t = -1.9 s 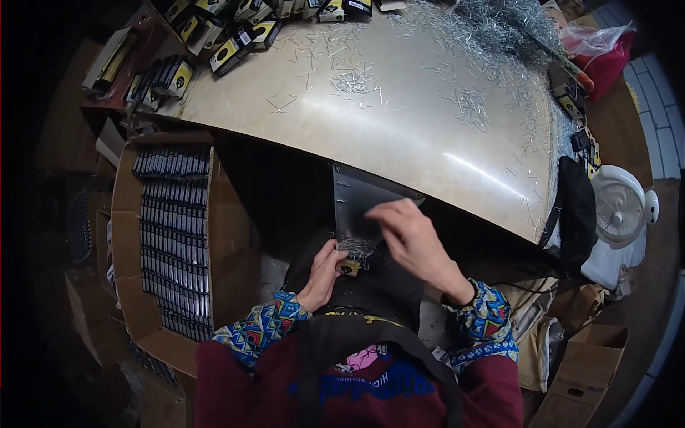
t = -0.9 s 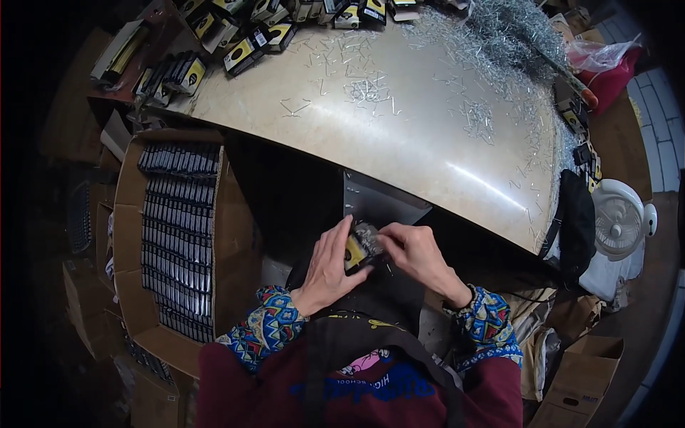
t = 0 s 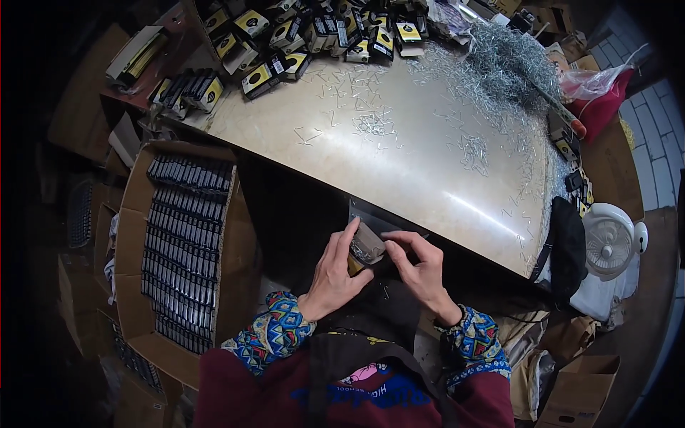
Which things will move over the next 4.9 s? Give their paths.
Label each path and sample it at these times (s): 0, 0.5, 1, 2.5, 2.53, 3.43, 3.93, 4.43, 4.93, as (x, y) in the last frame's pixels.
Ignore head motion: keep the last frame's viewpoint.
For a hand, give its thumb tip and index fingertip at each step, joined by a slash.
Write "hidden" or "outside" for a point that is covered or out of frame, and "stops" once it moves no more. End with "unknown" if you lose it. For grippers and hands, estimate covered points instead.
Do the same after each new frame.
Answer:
small black and yellow box: (363, 249) (359, 242) (360, 246) (213, 102) stops
small black and yellow box: (261, 77) (261, 77) (261, 77) (272, 73) (267, 76) (336, 281) (352, 291) (350, 286) (354, 267)
left hand: (368, 270)/(358, 220) (374, 262)/(353, 216) (370, 257)/(353, 223) (270, 95)/(263, 66) (270, 93)/(263, 66) (341, 270)/(342, 262) (351, 277)/(352, 267) (358, 295)/(343, 263) (363, 281)/(345, 236)
right hand: (387, 246)/(387, 237) (393, 241)/(394, 229) (371, 248)/(369, 234) (362, 119)/(367, 98) (370, 118)/(375, 97) (431, 166)/(437, 146) (382, 238)/(384, 205) (365, 290)/(350, 267) (380, 259)/(377, 250)

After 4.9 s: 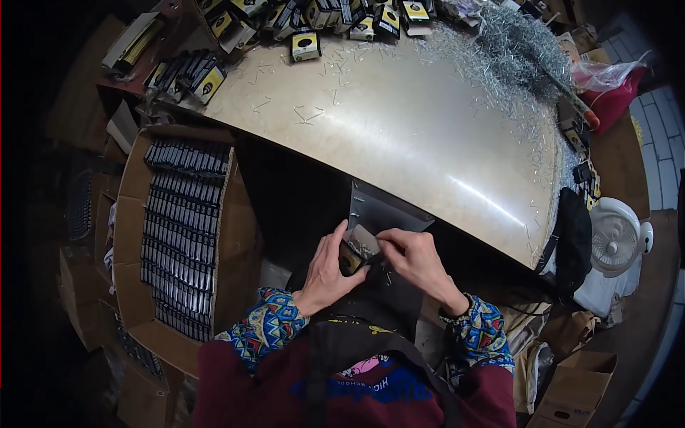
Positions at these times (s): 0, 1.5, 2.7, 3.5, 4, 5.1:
small black and yellow box: (355, 253) (360, 238) (208, 93) stops
small black and yellow box: (305, 46) (305, 46) (303, 44) (316, 188) (312, 240) (355, 276)
left hand: (364, 267)/(346, 220) (368, 246)/(355, 218) (319, 51)/(292, 50) (314, 168)/(335, 184) (305, 216)/(314, 214) (356, 261)/(354, 252)
right hand: (383, 245)/(379, 235) (368, 240)/(369, 228) (457, 96)/(464, 84) (468, 144)/(474, 124) (457, 138)/(463, 114) (376, 212)/(381, 176)

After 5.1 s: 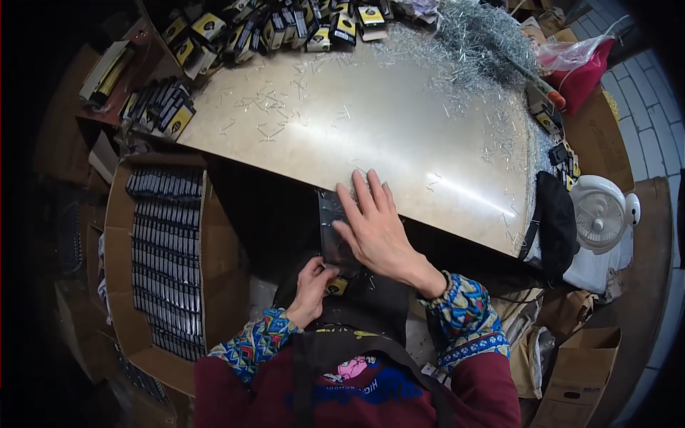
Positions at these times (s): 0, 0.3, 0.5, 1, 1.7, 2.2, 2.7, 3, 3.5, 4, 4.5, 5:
small black and yellow box: (335, 285) (336, 285) (333, 280) (319, 276) (303, 242) (317, 237) (339, 228) (322, 237) (328, 230) (325, 230) (325, 224) (325, 223)
left hand: (334, 270)/(331, 261) (335, 277)/(332, 264) (344, 286)/(326, 258) (332, 286)/(312, 245) (329, 255)/(294, 210) (344, 238)/(316, 203) (349, 234)/(332, 210) (338, 239)/(317, 210) (337, 238)/(320, 208) (339, 233)/(319, 212) (338, 233)/(321, 204) (335, 227)/(319, 206)
right hand: (342, 220)/(343, 185) (375, 239)/(354, 225) (352, 260)/(337, 245) (331, 286)/(325, 253) (332, 239)/(333, 232) (344, 228)/(338, 219) (348, 223)/(350, 206) (337, 239)/(335, 223) (342, 231)/(340, 220) (341, 231)/(339, 218) (339, 230)/(332, 213) (337, 226)/(337, 212)

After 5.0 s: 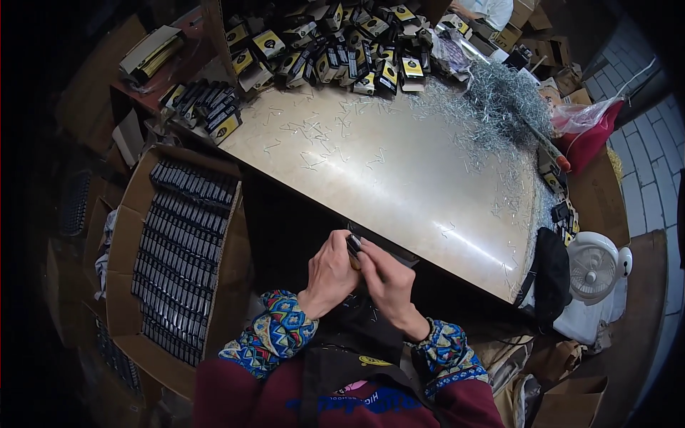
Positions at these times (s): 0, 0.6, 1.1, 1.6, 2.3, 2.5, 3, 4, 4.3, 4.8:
small black and yellow box: (354, 251) (395, 193) (246, 113) stops
small black and yellow box: hidden hidden hidden (400, 86) (334, 210) (310, 244) (338, 306) (343, 289) (356, 264) (360, 254)
black and yellow box with white patch: (387, 76) (387, 76) (387, 76) (401, 101) (400, 93) stops
left hand: (358, 256)/(347, 236) (392, 200)/(388, 175) (341, 98)/(341, 79) (383, 106)/(401, 88) (345, 174)/(350, 173) (309, 219)/(316, 219) (340, 292)/(342, 285) (352, 297)/(340, 257) (360, 281)/(345, 236) (369, 267)/(351, 235)
right hand: (362, 256)/(364, 244) (405, 205)/(412, 184) (380, 117)/(392, 104) (404, 155)/(410, 135) (430, 201)/(436, 180) (412, 192)/(419, 166) (369, 254)/(375, 222) (364, 283)/(362, 271) (388, 258)/(387, 251) (373, 250)/(377, 241)

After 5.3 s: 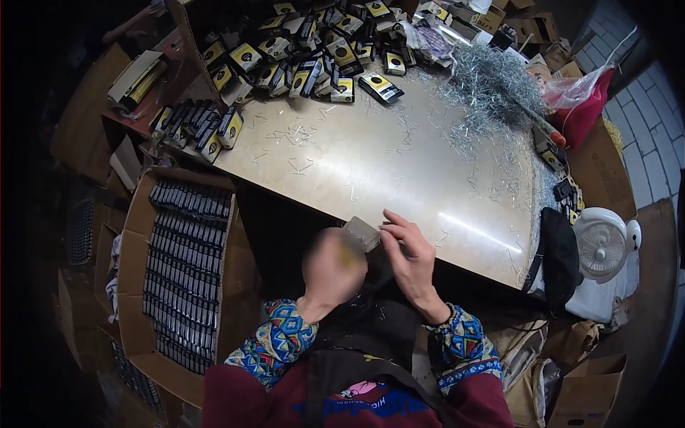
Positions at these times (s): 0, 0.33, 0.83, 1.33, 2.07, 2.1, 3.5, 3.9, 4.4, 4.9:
small black and yellow box: (353, 248) (359, 249) (366, 255) (358, 250) (374, 251) (371, 252) (420, 208) (361, 175) (292, 142) (241, 119)
small black and yellow box: hidden hidden hidden hidden hidden hidden hidden hidden (296, 79) (321, 226)
left hand: (364, 262)/(343, 229) (372, 265)/(344, 223) (381, 275)/(365, 224) (372, 259)/(351, 224) (376, 257)/(358, 221) (377, 260)/(360, 224) (392, 221)/(375, 183) (296, 114)/(282, 92) (308, 85)/(299, 78) (312, 198)/(326, 196)
right hand: (382, 238)/(381, 229) (375, 256)/(374, 235) (382, 242)/(386, 218) (369, 259)/(370, 241) (377, 238)/(378, 231) (377, 239)/(378, 234) (437, 210)/(438, 195) (428, 151)/(432, 138) (488, 169)/(500, 158) (431, 183)/(437, 163)

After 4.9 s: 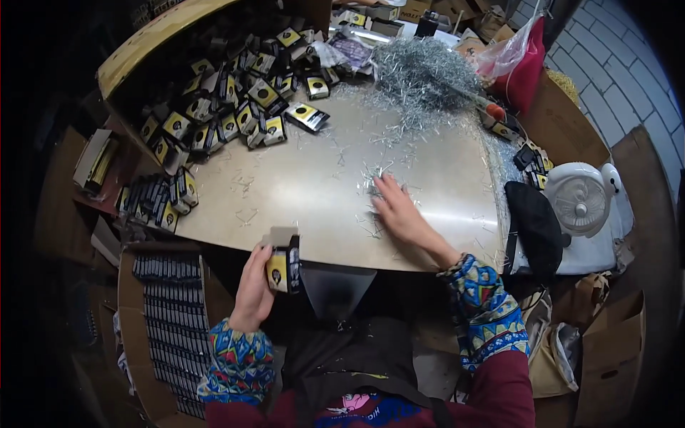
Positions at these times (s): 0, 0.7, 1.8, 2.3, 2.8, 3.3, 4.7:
small black and yellow box: (281, 269) (335, 339) (323, 320) (317, 299) (320, 298) (318, 292) (318, 293)
left hand: (265, 246)/(279, 240) (328, 324)/(331, 318) (343, 325)/(312, 295) (339, 312)/(307, 283) (335, 308)/(311, 279) (333, 303)/(304, 273) (333, 298)/(309, 274)
right hand: (379, 197)/(381, 174) (341, 292)/(334, 264) (338, 312)/(334, 304) (335, 299)/(335, 279) (327, 294)/(325, 285) (330, 287)/(331, 275) (326, 294)/(319, 286)

